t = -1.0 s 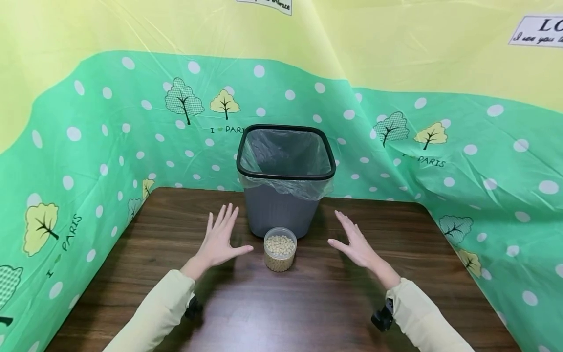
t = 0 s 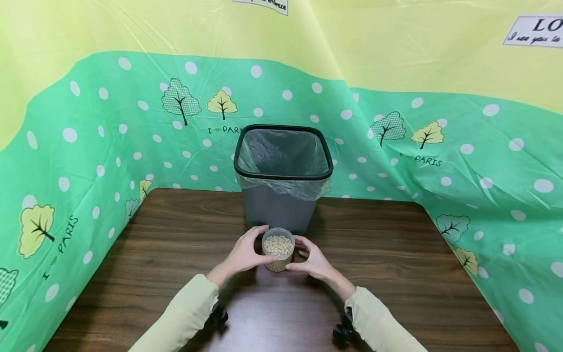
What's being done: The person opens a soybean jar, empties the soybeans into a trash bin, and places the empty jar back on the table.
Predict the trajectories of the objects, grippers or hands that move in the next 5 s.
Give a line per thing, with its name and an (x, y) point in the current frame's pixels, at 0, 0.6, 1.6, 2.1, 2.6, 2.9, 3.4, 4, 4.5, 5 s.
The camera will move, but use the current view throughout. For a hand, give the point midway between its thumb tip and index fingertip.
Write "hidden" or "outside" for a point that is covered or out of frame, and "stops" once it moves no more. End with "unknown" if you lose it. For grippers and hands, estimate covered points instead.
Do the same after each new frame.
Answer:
clear plastic soybean jar: (278, 253) (278, 253) (278, 255) (281, 245) (284, 244) (285, 245) (285, 238) (286, 241) (291, 242) (291, 238)
round translucent jar lid: (278, 242) (278, 243) (278, 243) (279, 234) (278, 233) (280, 234) (281, 235) (281, 237) (287, 237) (286, 234)
right hand: (297, 252) (291, 252) (289, 252) (295, 243) (295, 238) (294, 240) (295, 239) (295, 242) (300, 242) (298, 238)

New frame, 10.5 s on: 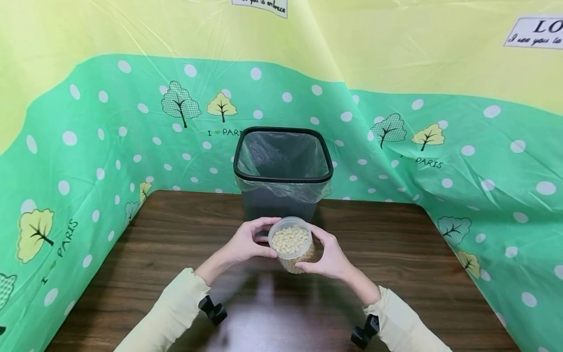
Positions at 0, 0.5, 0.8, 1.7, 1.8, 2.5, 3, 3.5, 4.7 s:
clear plastic soybean jar: (294, 246) (295, 245) (294, 247) (296, 245) (297, 249) (297, 244) (302, 242) (318, 239) (326, 239)
round translucent jar lid: (290, 238) (292, 234) (290, 237) (291, 235) (292, 239) (293, 233) (271, 218) (235, 224) (220, 248)
left hand: (289, 237) (288, 235) (291, 238) (291, 237) (290, 238) (292, 234) (271, 221) (235, 228) (221, 250)
right hand: (306, 244) (308, 242) (306, 245) (308, 245) (308, 247) (309, 243) (316, 242) (332, 239) (339, 242)

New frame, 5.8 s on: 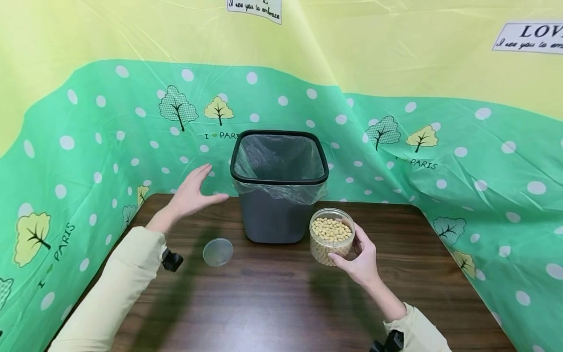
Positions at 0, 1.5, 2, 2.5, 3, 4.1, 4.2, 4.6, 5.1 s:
clear plastic soybean jar: (332, 237) (347, 149) (339, 146) (336, 143) (330, 141) (327, 140) stops
right hand: (346, 238) (360, 150) (351, 146) (348, 143) (341, 141) (337, 143) stops

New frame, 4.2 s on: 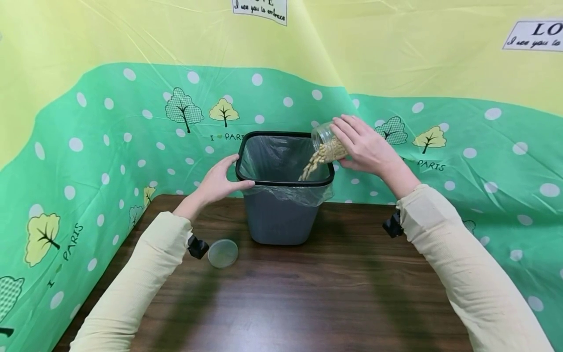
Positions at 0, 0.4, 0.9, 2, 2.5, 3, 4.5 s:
clear plastic soybean jar: (333, 142) (331, 144) (329, 144) (328, 148) (327, 147) (322, 145) (373, 198)
right hand: (343, 143) (342, 145) (341, 144) (341, 149) (340, 148) (336, 143) (387, 198)

